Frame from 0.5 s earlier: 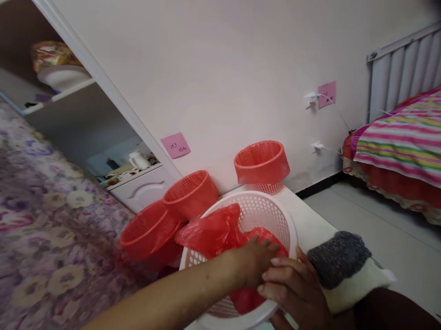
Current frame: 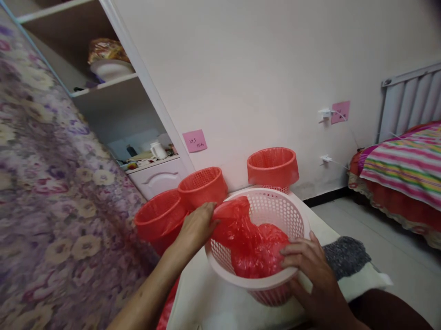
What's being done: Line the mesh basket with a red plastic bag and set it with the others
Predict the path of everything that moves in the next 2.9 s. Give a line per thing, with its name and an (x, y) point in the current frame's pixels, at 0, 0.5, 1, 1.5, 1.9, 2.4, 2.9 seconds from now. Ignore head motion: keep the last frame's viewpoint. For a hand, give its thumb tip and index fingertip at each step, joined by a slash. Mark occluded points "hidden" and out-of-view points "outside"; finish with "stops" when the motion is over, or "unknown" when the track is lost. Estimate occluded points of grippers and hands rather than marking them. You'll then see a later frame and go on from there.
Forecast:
white mesh basket: (258, 243) (246, 264) (248, 278) stops
red plastic bag: (248, 238) (232, 254) (242, 254) (240, 244) (236, 240) (238, 242) (240, 263)
left hand: (217, 218)/(217, 207) (217, 215)/(218, 223) (245, 253)/(241, 233) (191, 251)/(197, 257) (206, 287)/(203, 272) (202, 279)/(206, 278) (208, 303)/(215, 318)
right hand: (286, 270)/(283, 267) (286, 272)/(282, 266) (253, 238)/(252, 241) (288, 250)/(291, 254) (291, 263)/(294, 260) (294, 291)/(292, 277) (310, 306)/(310, 316)

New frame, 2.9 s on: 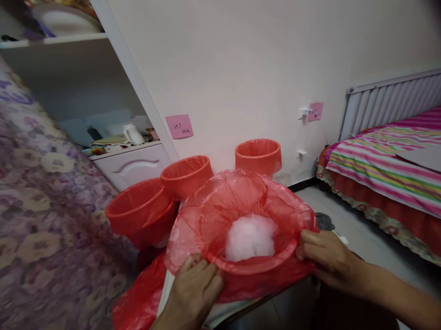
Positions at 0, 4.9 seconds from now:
white mesh basket: (249, 243) (249, 232)
left hand: (213, 274)/(221, 285) (211, 244)/(211, 233)

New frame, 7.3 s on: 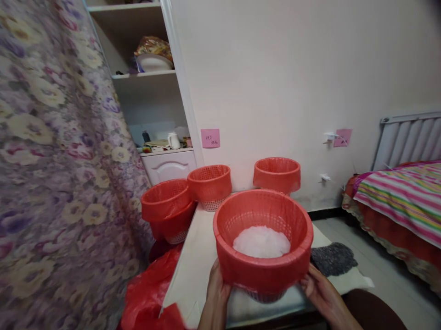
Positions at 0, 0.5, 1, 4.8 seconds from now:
white mesh basket: (263, 244) (262, 244) (262, 243) (250, 247)
red plastic bag: (263, 241) (262, 241) (262, 242) (250, 247)

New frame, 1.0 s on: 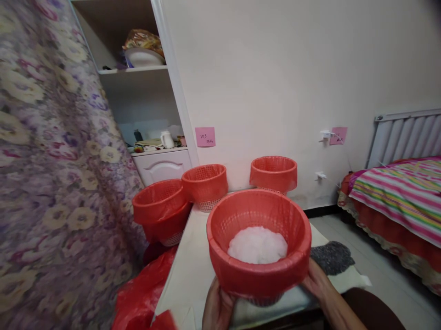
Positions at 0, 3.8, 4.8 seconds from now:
white mesh basket: (258, 246) (245, 250) (246, 250)
red plastic bag: (258, 244) (245, 250) (246, 250)
right hand: (295, 247)/(291, 248) (284, 244)/(280, 245) (298, 265)/(287, 265)

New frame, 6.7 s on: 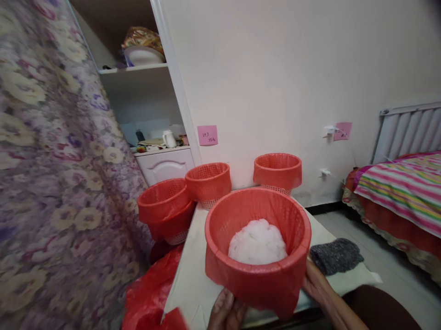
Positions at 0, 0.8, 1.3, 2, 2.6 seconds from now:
white mesh basket: (258, 246) (260, 250) (261, 245) (271, 247) (269, 245)
red plastic bag: (258, 247) (260, 252) (261, 247) (271, 248) (269, 248)
left hand: (232, 293)/(233, 283) (220, 267)/(219, 262) (236, 280)/(233, 267) (231, 266)/(234, 260) (227, 272)/(236, 270)
right hand: (294, 254)/(289, 253) (295, 290)/(294, 287) (297, 281)/(296, 266) (315, 255)/(312, 250) (327, 261)/(311, 257)

